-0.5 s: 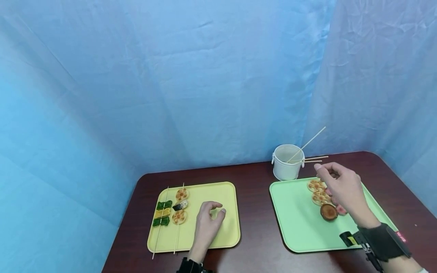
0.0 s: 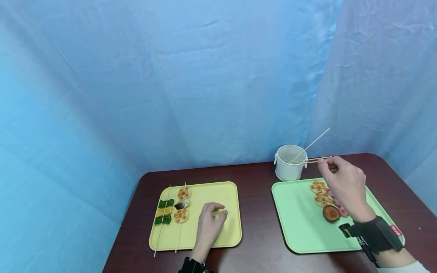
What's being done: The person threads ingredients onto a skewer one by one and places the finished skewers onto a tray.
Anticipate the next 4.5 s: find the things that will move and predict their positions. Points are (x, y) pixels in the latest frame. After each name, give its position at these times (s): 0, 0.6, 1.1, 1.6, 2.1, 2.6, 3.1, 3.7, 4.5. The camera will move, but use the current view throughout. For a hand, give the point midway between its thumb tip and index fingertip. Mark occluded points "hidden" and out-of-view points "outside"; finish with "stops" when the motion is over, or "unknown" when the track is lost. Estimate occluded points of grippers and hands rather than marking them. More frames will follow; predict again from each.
wooden skewer: (312, 162) (314, 163) (320, 160) (279, 172) (246, 183) (234, 192) (234, 191) (233, 188) (239, 189)
left hand: (226, 209) (225, 210) (227, 205) (237, 194) (241, 187) (248, 192) (244, 194) (241, 195) (237, 197)
right hand: (322, 164) (342, 166) (358, 167) (317, 180) (283, 190) (273, 196) (275, 197) (306, 188) (327, 200)

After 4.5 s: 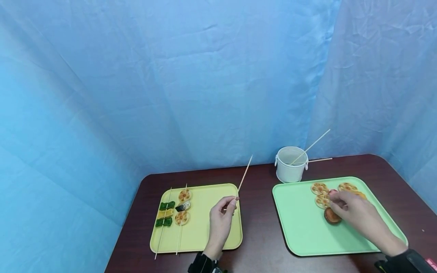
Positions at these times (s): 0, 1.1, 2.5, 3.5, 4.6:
wooden skewer: (239, 191) (239, 193) (256, 207) (265, 216) (266, 217)
brown mushroom cap: (332, 216) (332, 215) (304, 192) (295, 190) (297, 189)
left hand: (238, 199) (235, 202) (251, 213) (257, 224) (260, 225)
right hand: (328, 202) (325, 212) (307, 185) (300, 187) (301, 186)

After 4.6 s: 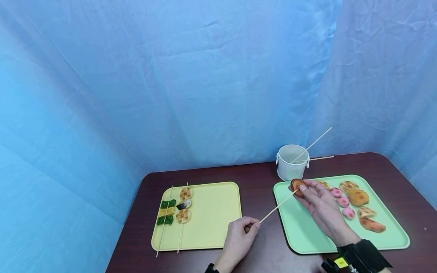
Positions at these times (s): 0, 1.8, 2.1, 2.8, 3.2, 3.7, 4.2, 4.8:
wooden skewer: (267, 215) (278, 211) (281, 203) (280, 200) (266, 201) (262, 200) stops
brown mushroom cap: (298, 187) (299, 185) (279, 202) (275, 205) (264, 204) (259, 203) stops
left hand: (261, 223) (272, 223) (278, 213) (272, 214) (262, 214) (257, 212) stops
right hand: (303, 184) (303, 182) (285, 196) (279, 198) (310, 191) (325, 195) (322, 198) (323, 198)

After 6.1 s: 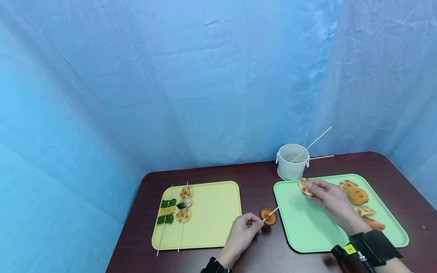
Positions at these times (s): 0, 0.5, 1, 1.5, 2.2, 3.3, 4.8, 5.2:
wooden skewer: (272, 213) (274, 213) (274, 213) (274, 210) (275, 210) (267, 208) (263, 208) (263, 209)
lotus root slice: (305, 187) (307, 186) (303, 186) (296, 190) (288, 197) (274, 201) (269, 201) (269, 201)
right hand: (308, 182) (309, 180) (305, 181) (299, 184) (293, 193) (309, 185) (317, 184) (314, 187)

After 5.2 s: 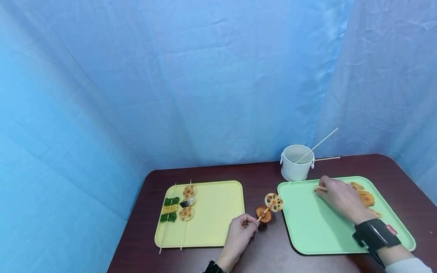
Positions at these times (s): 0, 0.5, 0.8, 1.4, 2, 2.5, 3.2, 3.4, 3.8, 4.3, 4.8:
lotus root slice: (321, 189) (315, 191) (312, 191) (309, 186) (306, 184) (306, 183) (302, 186) (300, 187) (295, 191) (290, 194) (287, 195)
right hand: (319, 189) (314, 188) (312, 186) (310, 180) (307, 178) (308, 178) (304, 180) (303, 180) (299, 183) (294, 189) (290, 193)

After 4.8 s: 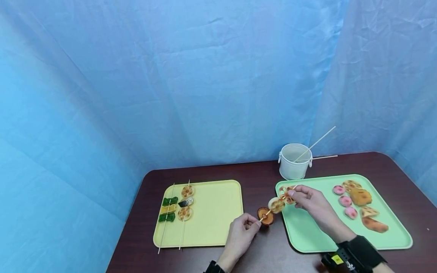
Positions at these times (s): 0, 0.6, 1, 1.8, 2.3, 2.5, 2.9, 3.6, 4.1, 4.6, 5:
wooden skewer: (270, 211) (269, 212) (264, 206) (216, 204) (203, 206) (200, 207) (197, 211) (198, 202) stops
brown mushroom cap: (265, 216) (265, 216) (260, 212) (217, 206) (204, 208) (200, 210) stops
lotus root slice: (276, 205) (275, 205) (268, 198) (222, 191) (207, 194) (203, 195) (201, 198) stops
lotus root slice: (287, 195) (286, 194) (278, 186) (226, 178) (209, 182) (204, 184) (202, 187) stops
left hand: (261, 223) (260, 222) (256, 219) (215, 215) (203, 217) (200, 217) (199, 218) (201, 210) (224, 197) (235, 197) (234, 200)
right hand: (290, 192) (288, 191) (288, 184) (304, 181) (302, 184) (302, 185) (300, 186) (307, 185) (324, 174) (328, 160) (334, 157)

